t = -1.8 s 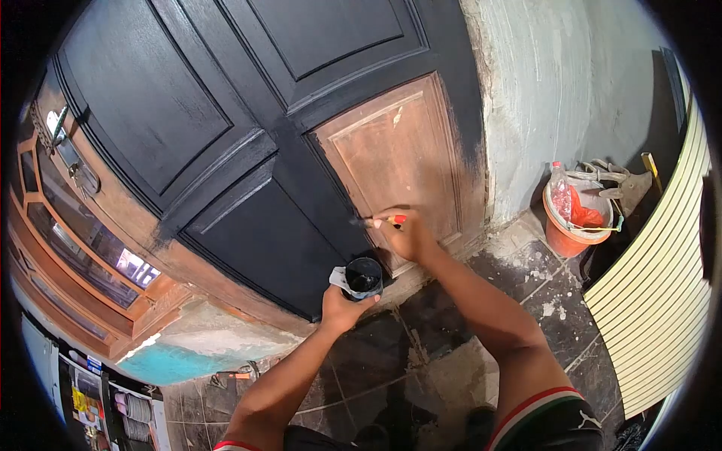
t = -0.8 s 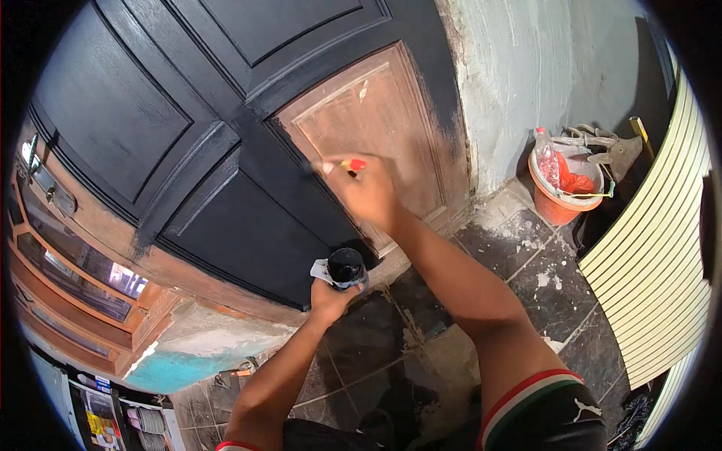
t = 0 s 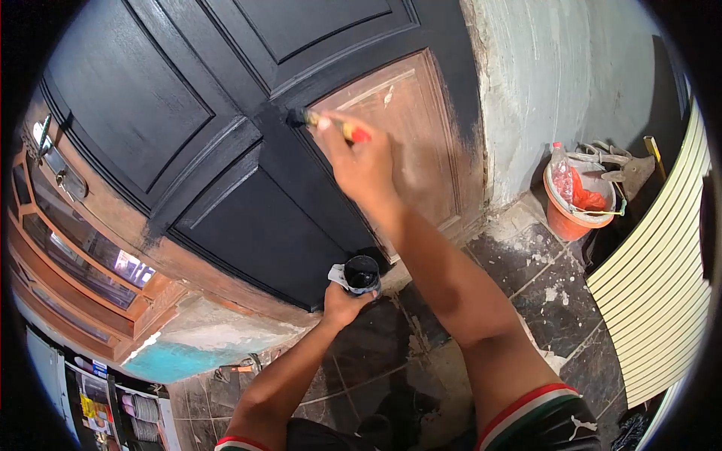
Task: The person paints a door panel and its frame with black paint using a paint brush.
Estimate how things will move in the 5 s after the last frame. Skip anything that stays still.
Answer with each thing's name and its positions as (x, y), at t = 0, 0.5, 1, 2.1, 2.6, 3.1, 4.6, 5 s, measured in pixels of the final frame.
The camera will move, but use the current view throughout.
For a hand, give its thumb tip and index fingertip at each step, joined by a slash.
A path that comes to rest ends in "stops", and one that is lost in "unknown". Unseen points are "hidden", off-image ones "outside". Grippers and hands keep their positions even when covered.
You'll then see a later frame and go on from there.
paint brush with red-tipped handle: (325, 124) (336, 125) (367, 122) (438, 89) (392, 136) (383, 214) (452, 84) (456, 86)
small cup of black paint with white label: (360, 275) (367, 277) (365, 278) (372, 278) (383, 256) (375, 241) (367, 251) (366, 256)
left hand: (375, 293)/(357, 271) (380, 294)/(365, 273) (381, 296)/(366, 274) (386, 294)/(371, 272) (398, 276)/(379, 251) (390, 260)/(360, 229) (387, 269)/(366, 248) (384, 273)/(365, 251)
right hand: (325, 126)/(327, 131) (338, 121)/(340, 124) (366, 123)/(361, 122) (450, 92)/(442, 89) (393, 124)/(395, 136) (375, 221)/(388, 214) (467, 88)/(462, 89) (466, 86)/(461, 86)

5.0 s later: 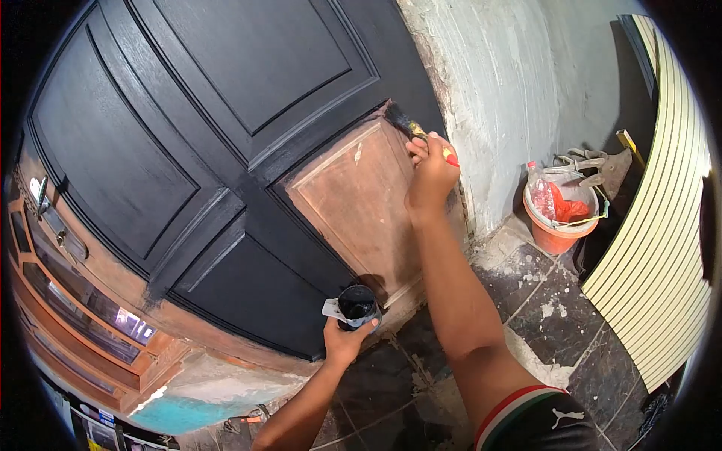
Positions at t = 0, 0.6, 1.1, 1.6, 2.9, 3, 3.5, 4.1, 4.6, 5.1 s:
paint brush with red-tipped handle: (420, 134) (419, 132) (319, 190) (304, 208) (422, 130) (414, 131) (342, 166) (335, 181) (405, 132) (410, 127)
small cup of black paint with white label: (357, 306) (362, 307) (359, 309) (354, 312) (363, 311) (363, 311) (365, 312) (368, 311) (374, 312) (377, 318)
left hand: (375, 320)/(355, 302) (380, 320)/(361, 304) (377, 324)/(357, 306) (373, 326)/(352, 307) (380, 326)/(359, 307) (381, 327)/(361, 307) (382, 327)/(362, 309) (386, 326)/(365, 308) (388, 327)/(368, 309) (393, 335)/(373, 317)
right hand: (429, 133)/(425, 133) (433, 129)/(425, 130) (324, 185)/(319, 185) (309, 203)/(306, 202) (431, 131)/(424, 127) (423, 131)/(417, 129) (357, 155)/(349, 155) (344, 182)/(338, 174) (404, 137)/(407, 129) (408, 127)/(408, 123)

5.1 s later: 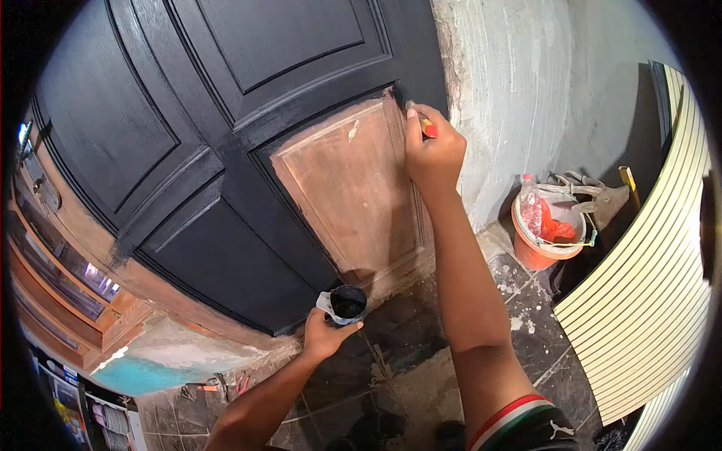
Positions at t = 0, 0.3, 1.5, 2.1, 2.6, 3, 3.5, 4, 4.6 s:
paint brush with red-tipped handle: (415, 114) (432, 107) (398, 108) (402, 106) (408, 99) (404, 118) (403, 120) (400, 169) (408, 149)
small cup of black paint with white label: (345, 304) (348, 316) (382, 342) (393, 339) (388, 341) (391, 339) (385, 340) (366, 308) (305, 331)
left hand: (359, 324)/(341, 302) (361, 334)/(341, 306) (401, 357)/(370, 331) (408, 354)/(376, 327) (405, 356)/(372, 330) (406, 356)/(376, 330) (403, 357)/(371, 332) (384, 330)/(356, 296) (331, 365)/(309, 325)
right hand: (413, 113)/(413, 109) (424, 106)/(425, 101) (397, 112)/(397, 108) (396, 104)/(402, 102) (407, 96)/(415, 95) (400, 123)/(405, 115) (398, 118)/(403, 116) (394, 175)/(393, 165) (405, 164)/(401, 152)

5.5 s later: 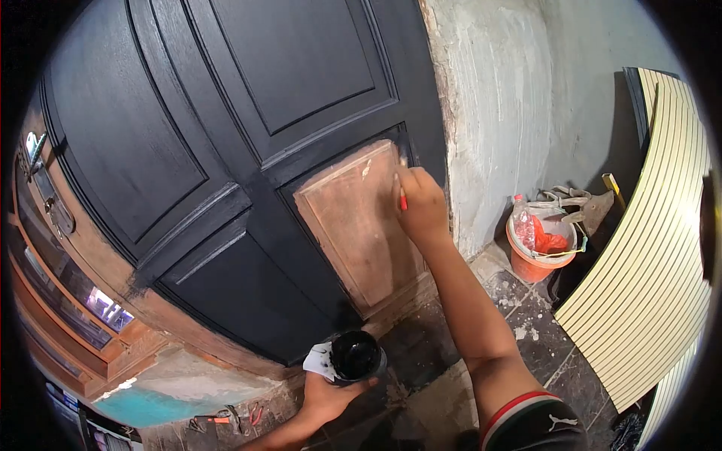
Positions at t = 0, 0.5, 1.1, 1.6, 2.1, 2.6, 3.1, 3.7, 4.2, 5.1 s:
paint brush with red-tipped handle: (403, 175) (414, 195) (414, 179) (423, 198) (433, 260) (373, 295) (343, 326) (368, 298) (398, 254) (420, 210)
small cup of black paint with white label: (353, 357) (358, 354) (367, 356) (369, 354) (369, 358) (347, 342) (344, 344) (335, 317) (359, 287) (363, 318)
left hand: (377, 380)/(351, 346) (379, 375)/(355, 343) (386, 376)/(364, 345) (386, 374)/(364, 346) (389, 377)/(362, 346) (362, 360)/(326, 326) (360, 360)/(323, 327) (358, 331)/(333, 308) (379, 300)/(353, 280) (379, 333)/(355, 310)
right hand: (400, 184)/(399, 173) (411, 200)/(409, 191) (412, 188)/(406, 177) (418, 199)/(416, 196) (432, 263)/(434, 257) (368, 296)/(377, 293) (333, 336)/(339, 327) (362, 303)/(362, 298) (409, 243)/(405, 245) (415, 208)/(416, 204)

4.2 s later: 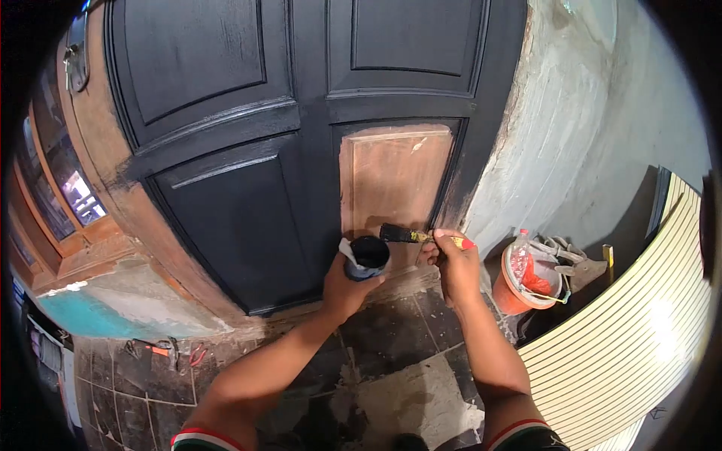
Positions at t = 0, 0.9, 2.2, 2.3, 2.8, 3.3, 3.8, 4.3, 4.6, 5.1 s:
paint brush with red-tipped handle: (424, 237) (452, 205) (461, 162) (448, 194) (452, 172) (461, 149) (452, 166) (436, 224) (425, 254) (422, 265)
small cup of black paint with white label: (365, 257) (354, 289) (354, 299) (352, 299) (353, 300) stops
left hand: (383, 277)/(361, 247) (365, 310)/(347, 279) (362, 319)/(343, 286) (362, 320)/(343, 287) (360, 319)/(342, 289) (361, 324)/(341, 290) (362, 325)/(344, 293) (361, 326)/(342, 291) (359, 326)/(339, 292) (357, 325)/(345, 297)
right hand: (439, 230)/(432, 231) (448, 200)/(449, 197) (452, 170)/(456, 160) (442, 196)/(445, 188) (447, 178)/(450, 164) (454, 152)/(456, 145) (447, 170)/(449, 161) (430, 230)/(432, 219) (422, 259)/(424, 254) (418, 274)/(421, 271)

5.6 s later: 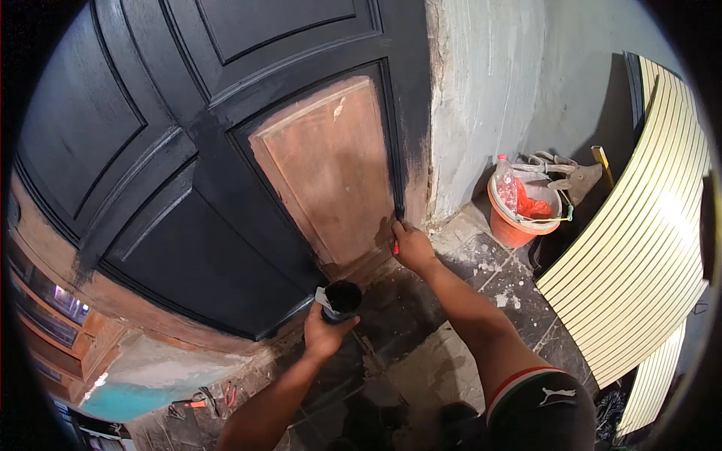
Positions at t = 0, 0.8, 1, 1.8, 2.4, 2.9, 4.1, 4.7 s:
paint brush with red-tipped handle: (398, 229) (393, 230) (397, 233) (402, 239) (401, 243) (399, 220) (405, 219) (351, 249)
small cup of black paint with white label: (341, 301) (338, 303) (339, 302) (338, 304) (339, 304) (339, 304) (335, 305) (322, 293)
left hand: (356, 318)/(336, 296) (354, 321)/(335, 295) (354, 321)/(336, 295) (353, 320)/(337, 297) (354, 320)/(338, 296) (353, 322)/(336, 297) (349, 325)/(322, 297) (338, 314)/(303, 282)
right hand: (394, 238)/(397, 230) (388, 240)/(390, 229) (395, 245)/(394, 234) (402, 256)/(400, 244) (398, 255)/(401, 247) (394, 225)/(394, 218) (401, 222)/(399, 219) (345, 241)/(354, 243)

